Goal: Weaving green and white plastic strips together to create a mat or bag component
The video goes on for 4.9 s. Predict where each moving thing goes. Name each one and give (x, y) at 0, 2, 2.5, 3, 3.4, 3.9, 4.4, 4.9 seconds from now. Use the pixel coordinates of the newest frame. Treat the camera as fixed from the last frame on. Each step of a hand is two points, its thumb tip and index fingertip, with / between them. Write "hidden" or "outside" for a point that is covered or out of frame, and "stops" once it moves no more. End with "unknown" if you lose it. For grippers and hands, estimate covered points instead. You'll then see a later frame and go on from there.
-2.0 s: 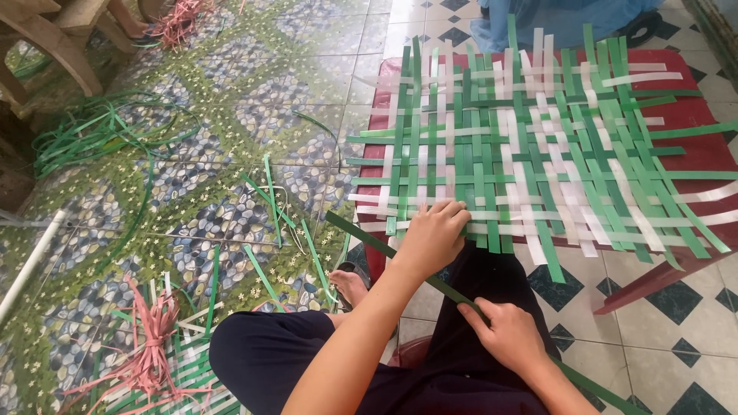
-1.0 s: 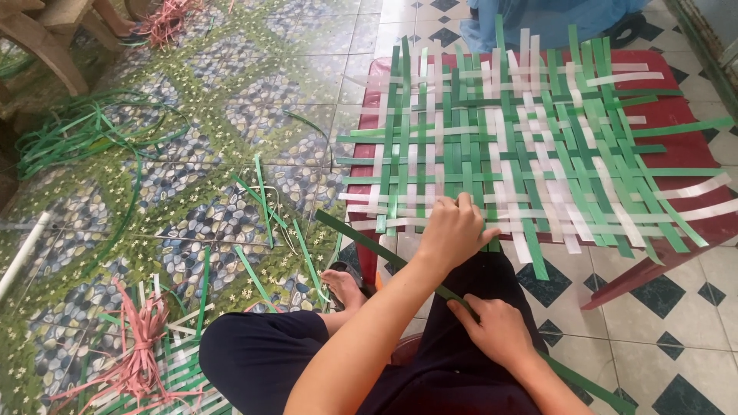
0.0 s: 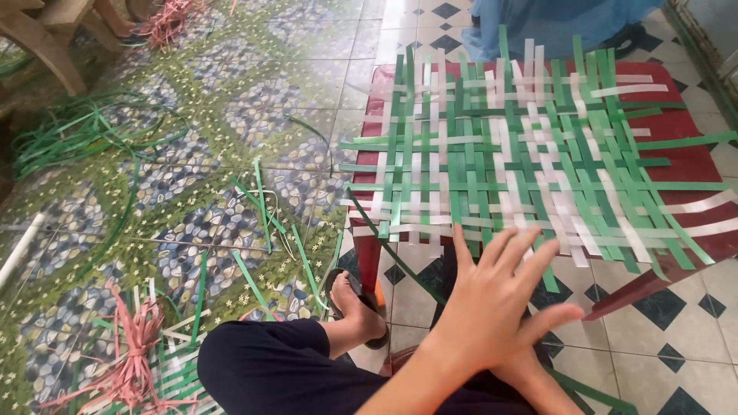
long dark green plastic strip: (439, 297) hidden hidden (614, 161) (607, 125) (610, 131) (604, 128) (612, 115)
left hand: (576, 309)/(553, 247) (509, 235)/(496, 243) (507, 178)/(490, 171) (512, 181)/(483, 177) (510, 181)/(486, 172) (509, 181)/(489, 162) stops

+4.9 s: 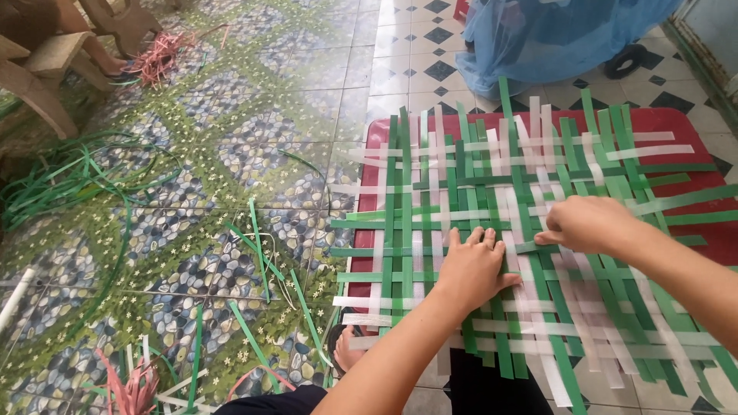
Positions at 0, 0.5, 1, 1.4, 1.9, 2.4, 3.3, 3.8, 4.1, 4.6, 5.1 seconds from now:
long dark green plastic strip: (640, 209) (631, 221) (627, 225) (627, 226) (626, 226) (626, 228) (639, 255) (637, 239) (637, 244) (641, 248) (641, 249)
left hand: (520, 280)/(498, 245) (519, 277)/(499, 242) (521, 280)/(499, 243) (521, 280)/(497, 244) (520, 279)/(500, 241) (520, 279)/(499, 243) (520, 281)/(493, 249) (502, 261)/(489, 247) stops
right hand: (535, 239)/(571, 245) (530, 233)/(565, 244) (531, 237)/(556, 249) (533, 236)/(564, 246) (529, 236)/(564, 249) (537, 243)/(571, 254) (526, 239)/(544, 251) (528, 239)/(540, 244) (528, 236)/(540, 243) (523, 238)/(543, 240) (674, 248)/(653, 227)

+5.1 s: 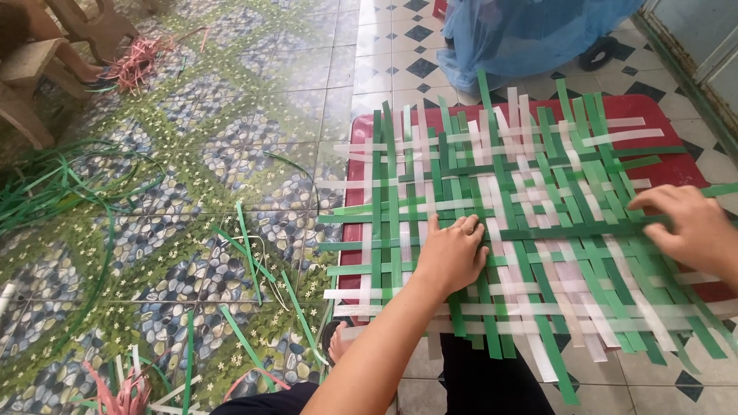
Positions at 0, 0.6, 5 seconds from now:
long dark green plastic strip: (617, 228) (611, 214) hidden
left hand: (485, 248)/(478, 230) (478, 248)/(475, 235) outside
right hand: (647, 225)/(627, 207) (684, 202)/(696, 194) unknown

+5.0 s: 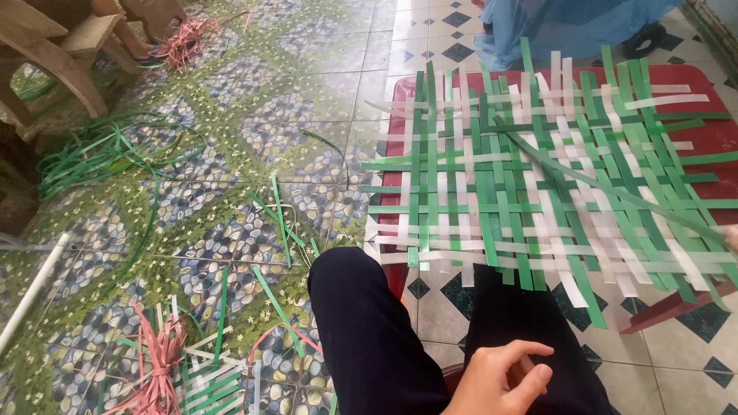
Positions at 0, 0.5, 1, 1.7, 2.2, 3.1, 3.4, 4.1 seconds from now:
long dark green plastic strip: hidden (562, 216) (528, 241) (509, 204) (517, 179) (492, 251) (441, 262) (540, 237)
left hand: (550, 368)/(554, 356) (553, 375)/(558, 363) (556, 379)/(551, 385) (557, 380)/(560, 366) (557, 382)/(560, 367) (537, 381)/(541, 350) (532, 386)/(543, 351) (564, 394)/(566, 379)

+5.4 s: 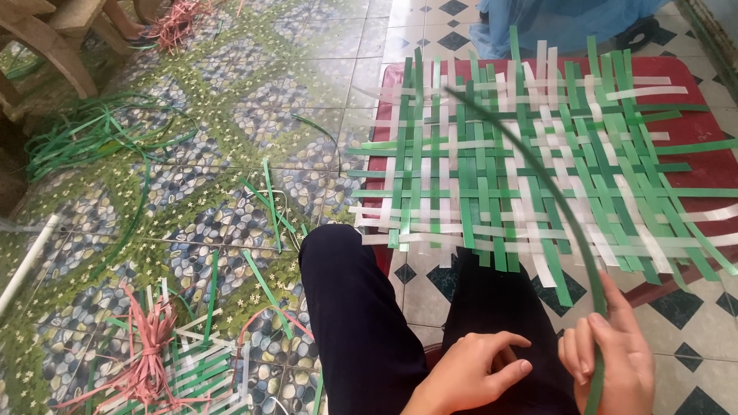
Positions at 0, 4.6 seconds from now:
long dark green plastic strip: (559, 202) (371, 327)
left hand: (529, 367)/(531, 350) (425, 311)/(448, 322)

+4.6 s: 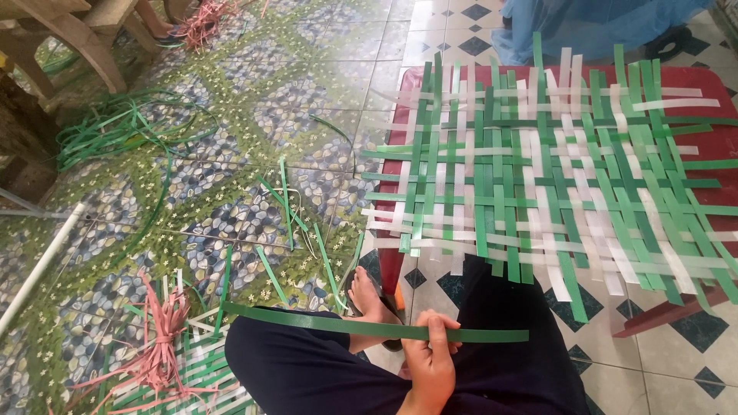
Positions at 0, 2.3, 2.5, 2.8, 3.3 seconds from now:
long dark green plastic strip: (378, 330) (378, 327) (376, 327) (371, 327) (401, 305)
left hand: (434, 317)/(458, 330) (435, 316)/(459, 330) (434, 316)/(458, 329) (432, 317)/(456, 329) (506, 340)/(511, 373)

